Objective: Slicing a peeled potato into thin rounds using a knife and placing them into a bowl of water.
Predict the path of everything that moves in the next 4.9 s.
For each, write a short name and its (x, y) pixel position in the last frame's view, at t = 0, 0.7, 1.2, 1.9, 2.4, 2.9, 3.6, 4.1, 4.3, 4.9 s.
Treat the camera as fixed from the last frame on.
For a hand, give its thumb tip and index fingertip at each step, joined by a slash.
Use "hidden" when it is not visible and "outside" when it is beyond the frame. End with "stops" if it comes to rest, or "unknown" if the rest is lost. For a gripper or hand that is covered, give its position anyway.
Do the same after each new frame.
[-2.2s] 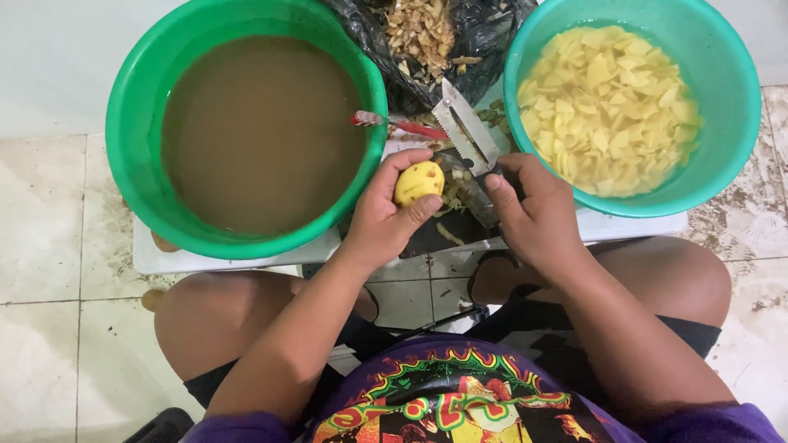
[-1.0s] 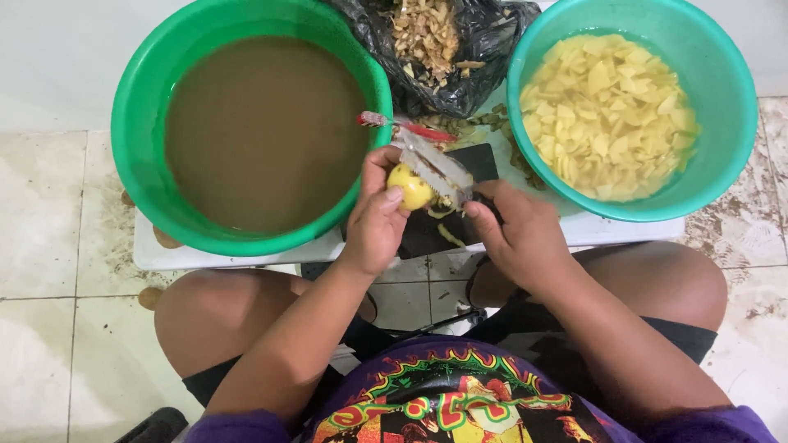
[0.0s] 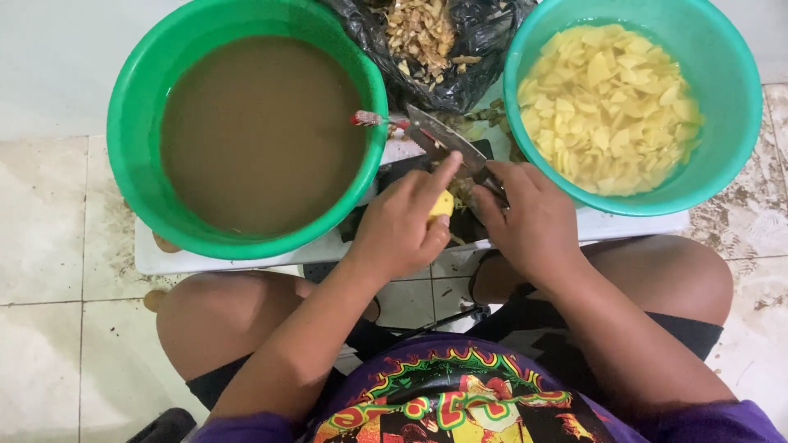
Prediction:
small yellow potato: (441, 204) (435, 201) (429, 191) (431, 183) (435, 184) (432, 188) (422, 184) (409, 178) (425, 184) (436, 193)
metal peeler with black handle: (448, 144) (458, 140) (475, 117) (480, 122) (484, 114) (496, 112) (442, 165) (441, 176) (450, 161) (463, 144)
left hand: (441, 220)/(453, 158) (437, 218)/(446, 157) (443, 210)/(435, 166) (444, 206)/(433, 164) (441, 204)/(429, 166) (448, 211)/(424, 147) (443, 202)/(419, 163) (438, 193)/(406, 153) (447, 202)/(415, 161) (436, 209)/(439, 163)
right hand: (475, 189)/(491, 166) (482, 180)/(498, 160) (501, 168)/(503, 157) (498, 186)/(483, 178) (501, 180)/(486, 173) (511, 177)/(496, 171) (478, 193)/(479, 183) (477, 204)/(489, 194) (483, 200)/(494, 183) (490, 180)/(511, 161)

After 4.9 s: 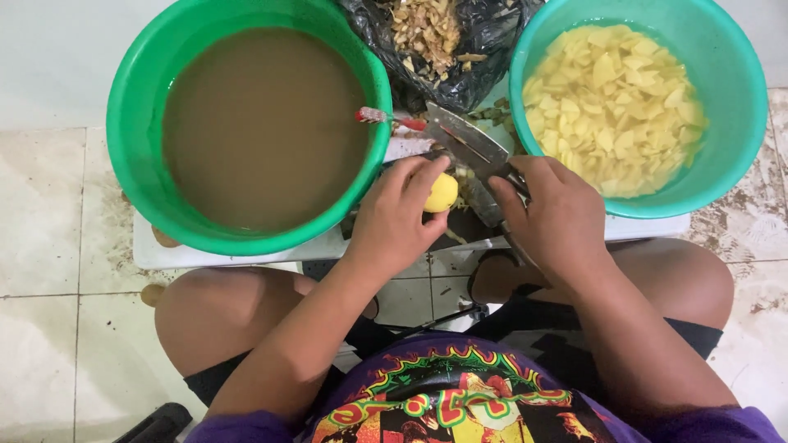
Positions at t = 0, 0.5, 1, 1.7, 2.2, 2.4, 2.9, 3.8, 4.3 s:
small yellow potato: (440, 192) (451, 199) (447, 189) (397, 169) (405, 180) (405, 179) (409, 182) (420, 185) (417, 183)
metal peeler with black handle: (468, 143) (494, 186) (501, 147) (436, 179) (434, 171) (434, 173) (427, 183) (433, 177) (435, 169)
left hand: (440, 207)/(443, 161) (459, 224)/(454, 164) (456, 211)/(445, 151) (397, 188)/(387, 142) (411, 201)/(398, 150) (409, 200)/(398, 151) (407, 203)/(400, 157) (435, 205)/(415, 144) (438, 206)/(417, 145)
right hand: (494, 180)/(515, 160) (469, 201)/(475, 176) (473, 197)/(475, 177) (472, 207)/(477, 194) (472, 209)/(472, 197) (469, 211)/(469, 198) (462, 222)/(467, 201) (467, 216)/(474, 193) (470, 209)/(474, 192)

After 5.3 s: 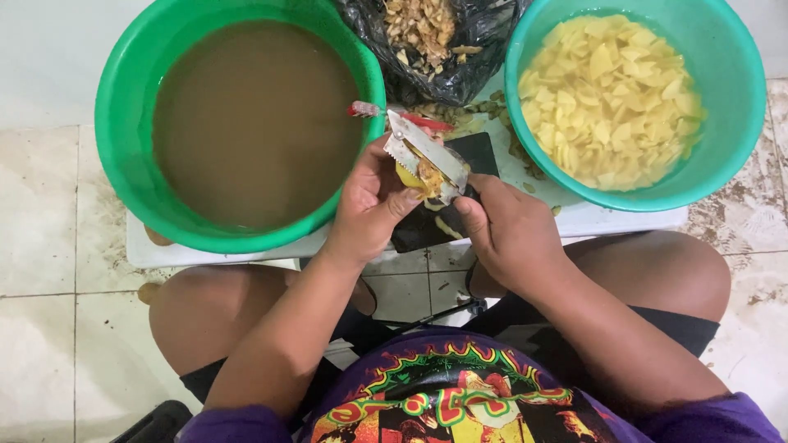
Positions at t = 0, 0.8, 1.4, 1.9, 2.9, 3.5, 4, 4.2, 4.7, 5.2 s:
small yellow potato: (416, 176) (423, 172) (429, 161) (438, 172) (397, 159) (419, 193) (426, 191) (421, 187) (413, 174) (402, 175)
metal peeler with black handle: (430, 158) (432, 143) (475, 102) (491, 107) (421, 180) (461, 130) (467, 122) (465, 125) (473, 116) (462, 130)
left hand: (424, 195)/(410, 140) (431, 199)/(419, 150) (427, 193)/(416, 130) (440, 199)/(433, 144) (367, 154)/(397, 125) (417, 205)/(418, 142) (424, 198)/(438, 155) (409, 185)/(432, 154) (422, 189)/(423, 142) (388, 179)/(412, 142)
right hand: (464, 200)/(468, 183) (466, 190)/(467, 176) (500, 153)/(500, 151) (459, 187)/(475, 156) (455, 204)/(461, 188) (483, 173)/(498, 155) (486, 164)/(504, 152) (487, 166)/(498, 156) (484, 170)/(496, 148) (478, 174)/(488, 150)

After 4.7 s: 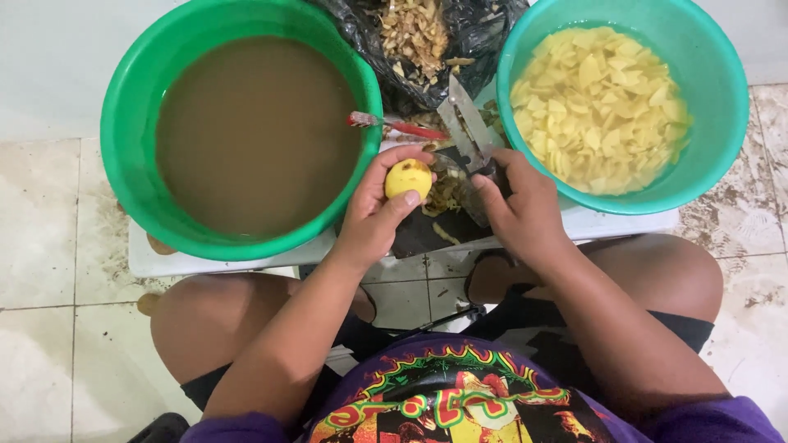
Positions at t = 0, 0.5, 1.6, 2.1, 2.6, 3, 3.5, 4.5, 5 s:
small yellow potato: (409, 181) (398, 181) (397, 180) (415, 192) (436, 211) (434, 214) (407, 208) (377, 167) (391, 187)
metal peeler with black handle: (467, 124) (456, 137) (414, 180) (433, 153) (442, 139) (446, 139) (479, 108) (411, 177) (416, 177)
left hand: (417, 195)/(418, 149) (385, 186)/(408, 150) (365, 155)/(405, 155) (396, 179)/(410, 161) (449, 219)/(452, 167) (449, 222)/(448, 168) (417, 207)/(414, 171) (342, 143)/(378, 146) (368, 148)/(397, 151)
right hand: (478, 176)/(490, 155) (473, 180)/(481, 157) (441, 211)/(450, 186) (458, 189)/(463, 169) (461, 183)/(481, 162) (464, 183)/(484, 161) (493, 175)/(513, 146) (449, 200)/(453, 175) (454, 203)/(455, 179)

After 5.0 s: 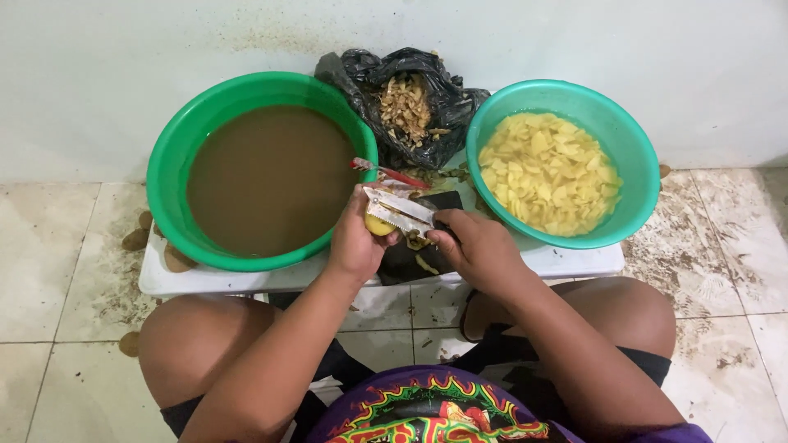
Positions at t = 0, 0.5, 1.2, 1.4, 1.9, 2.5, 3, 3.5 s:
small yellow potato: (380, 218) (379, 216) (400, 230) (407, 229) (417, 234) (386, 223) (389, 223) (405, 228)
metal peeler with black handle: (401, 210) (402, 209) (406, 199) (426, 181) (441, 174) (406, 212) (411, 205) (417, 191)
left hand: (364, 185)/(387, 189) (359, 185)/(387, 185) (387, 197)/(407, 202) (392, 211)/(401, 200) (408, 215)/(417, 211) (362, 195)/(387, 198) (366, 201)/(390, 202) (387, 217)/(399, 213)
right hand: (432, 232)/(434, 215) (433, 228)/(432, 213) (436, 222)/(433, 212) (452, 210)/(455, 201) (461, 202)/(474, 193) (435, 232)/(441, 217) (443, 228)/(445, 218) (450, 216)/(449, 208)

